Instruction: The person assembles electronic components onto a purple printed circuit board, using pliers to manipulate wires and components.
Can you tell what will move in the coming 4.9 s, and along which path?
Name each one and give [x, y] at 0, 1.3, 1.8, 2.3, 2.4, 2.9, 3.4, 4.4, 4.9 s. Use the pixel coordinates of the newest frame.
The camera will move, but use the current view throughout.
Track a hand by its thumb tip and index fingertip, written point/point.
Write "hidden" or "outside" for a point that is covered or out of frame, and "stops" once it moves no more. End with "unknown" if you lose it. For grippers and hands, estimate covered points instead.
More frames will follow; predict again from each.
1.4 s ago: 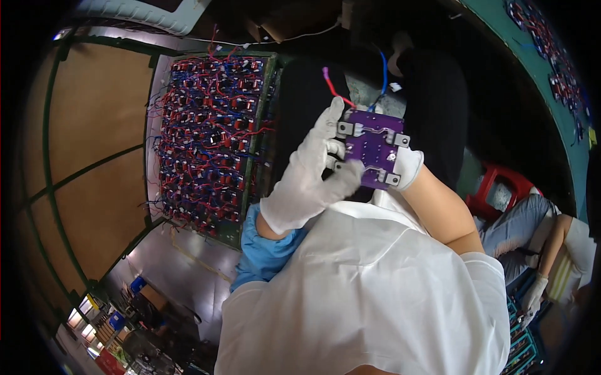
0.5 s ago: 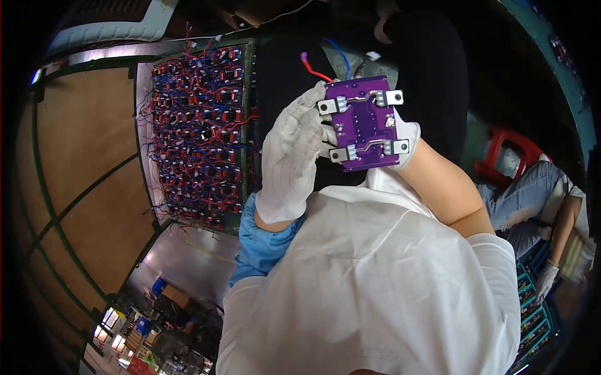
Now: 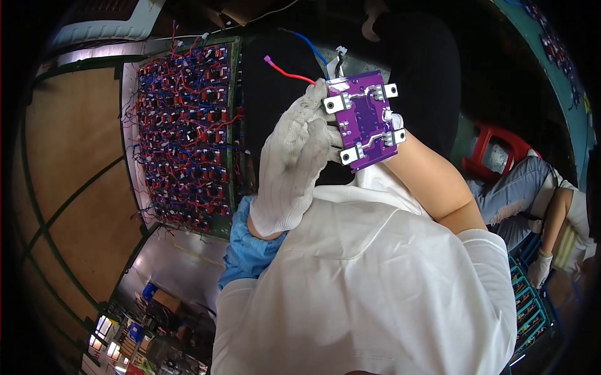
purple circuit board with wires: [362, 120] [370, 113] [366, 111] [367, 112] [366, 111] [363, 111] [361, 111] [311, 107] [314, 119]
metal blade with taped handle: hidden hidden hidden hidden hidden hidden hidden [402, 121] [330, 110]
left hand: [322, 130]/[317, 87] [323, 123]/[333, 108] [326, 129]/[336, 115] [327, 129]/[337, 116] [326, 128]/[336, 117] [323, 127]/[335, 116] [323, 126]/[335, 115] [313, 111]/[277, 74] [305, 111]/[277, 78]
right hand: [348, 79]/[324, 92] [366, 82]/[339, 86] [359, 79]/[334, 84] [353, 79]/[333, 82] [353, 79]/[334, 82] [357, 76]/[336, 79] [355, 77]/[335, 82] [320, 102]/[336, 92] [324, 109]/[332, 97]

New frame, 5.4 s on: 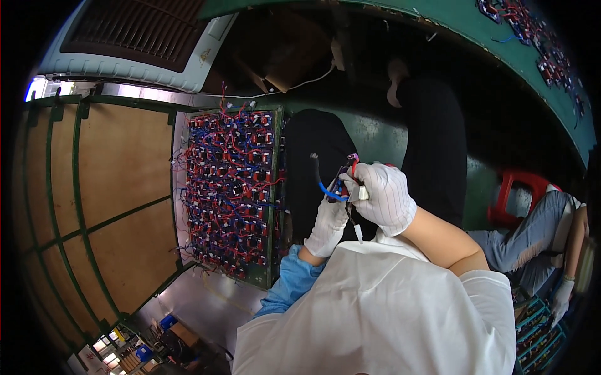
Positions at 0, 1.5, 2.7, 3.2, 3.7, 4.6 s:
purple circuit board with wires: [342, 190] [341, 192] [333, 188] [318, 195] [243, 278] [258, 269]
metal blade with taped handle: [358, 193] [399, 123] [360, 136] [328, 173] hidden hidden
left hand: [349, 201]/[343, 177] [286, 177]/[359, 173] [285, 171]/[346, 166] [308, 194]/[321, 197] [243, 282]/[239, 271] [263, 274]/[261, 273]
right hand: [347, 180]/[359, 178] [388, 123]/[358, 130] [341, 141]/[334, 139] [308, 169]/[304, 144] [268, 204]/[264, 173] [288, 190]/[290, 184]

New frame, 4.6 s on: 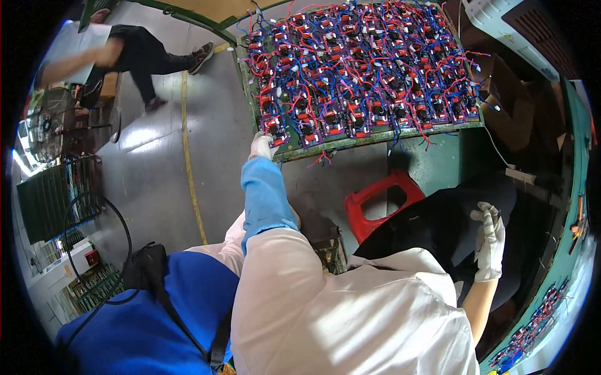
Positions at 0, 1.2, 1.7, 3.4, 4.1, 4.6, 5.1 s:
empty green tray: hidden hidden hidden hidden outside [431, 65] [411, 67]
left hand: [271, 137]/[268, 132] [275, 144]/[258, 141] [267, 120]/[252, 112] unknown
right hand: [489, 212]/[484, 203] [501, 225]/[494, 220] [511, 236]/[506, 230] [511, 242]/[504, 235] [499, 245]/[490, 238] [496, 251]/[487, 245] [495, 258]/[487, 253]

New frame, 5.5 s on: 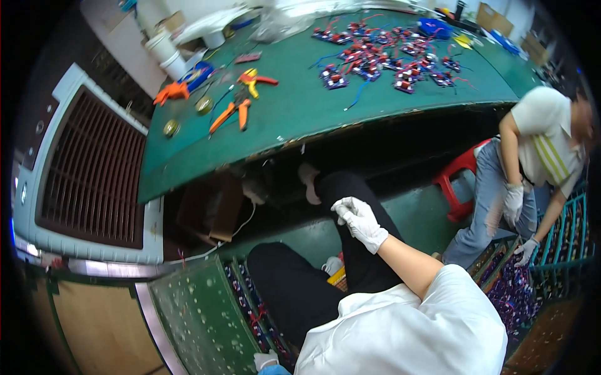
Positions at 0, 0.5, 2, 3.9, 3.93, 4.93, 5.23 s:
purple circuit board with wires: hidden hidden [311, 279] [280, 275] [280, 275] [280, 276] [287, 275]
empty green tray: [199, 323] [217, 328] stops
metal blade with taped handle: [374, 192] [402, 112] [382, 281] [317, 288] [317, 288] [320, 287] [359, 265]
left hand: [269, 352]/[261, 358] [265, 331]/[260, 336] [271, 270]/[312, 248] [249, 288]/[261, 254] [249, 287]/[262, 254] [247, 287]/[258, 254] [246, 283]/[277, 246]
right hand: [337, 211]/[333, 211] [396, 120]/[398, 116] [353, 287]/[338, 263] [326, 294]/[329, 280] [327, 293]/[330, 280] [329, 291]/[333, 281] [343, 277]/[348, 265]

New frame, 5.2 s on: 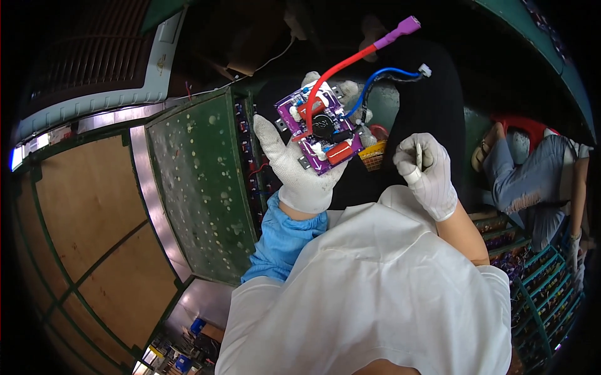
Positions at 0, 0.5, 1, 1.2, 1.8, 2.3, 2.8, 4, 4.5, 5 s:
purple circuit board with wires: [318, 127] [333, 135] [347, 123] [348, 124] [372, 127] [389, 140] [384, 142] [383, 134] stops
metal blade with taped handle: [419, 157] [418, 178] [358, 171] [362, 168] [420, 114] [433, 102] [438, 107] [414, 98] [415, 99] [404, 91]
left hand: [250, 124]/[317, 79] [268, 114]/[347, 87] [308, 112]/[345, 102] [310, 113]/[346, 103] [310, 123]/[341, 96] [336, 129]/[341, 92] [333, 125]/[341, 94] [350, 128]/[345, 92] [354, 132]/[340, 90] [359, 132]/[339, 91]
right hand: [392, 162]/[404, 149] [395, 167]/[386, 152] [359, 169]/[348, 122] [358, 166]/[355, 117] [404, 104]/[395, 92] [404, 109]/[392, 106] [411, 106]/[401, 102] [397, 104]/[374, 104] [401, 104]/[375, 103] [389, 105]/[369, 99]

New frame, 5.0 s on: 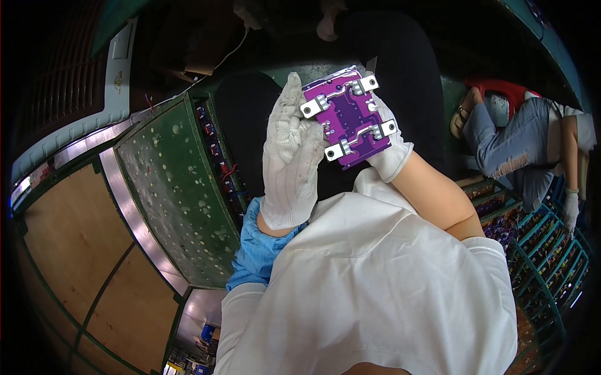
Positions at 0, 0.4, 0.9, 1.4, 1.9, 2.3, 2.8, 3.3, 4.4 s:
purple circuit board with wires: [347, 118] [347, 120] [344, 120] [341, 122] [290, 125] [295, 127] [300, 136] [296, 137] [306, 126]
metal blade with taped handle: [370, 69] [372, 69] [370, 70] [374, 73] [360, 73] [346, 91] [325, 118] [320, 122] [358, 94]
left hand: [321, 126]/[294, 82] [320, 126]/[293, 82] [315, 128]/[289, 82] [302, 125]/[285, 83] [263, 117]/[247, 90] [269, 123]/[251, 98] [277, 134]/[254, 103] [273, 132]/[246, 104] [237, 119]/[269, 85]
right hand: [355, 86]/[332, 83] [361, 82]/[331, 84] [362, 78]/[329, 87] [354, 89]/[331, 88] [358, 78]/[357, 82] [336, 106]/[335, 80] [328, 121]/[326, 96] [325, 126]/[325, 96] [341, 100]/[330, 117]

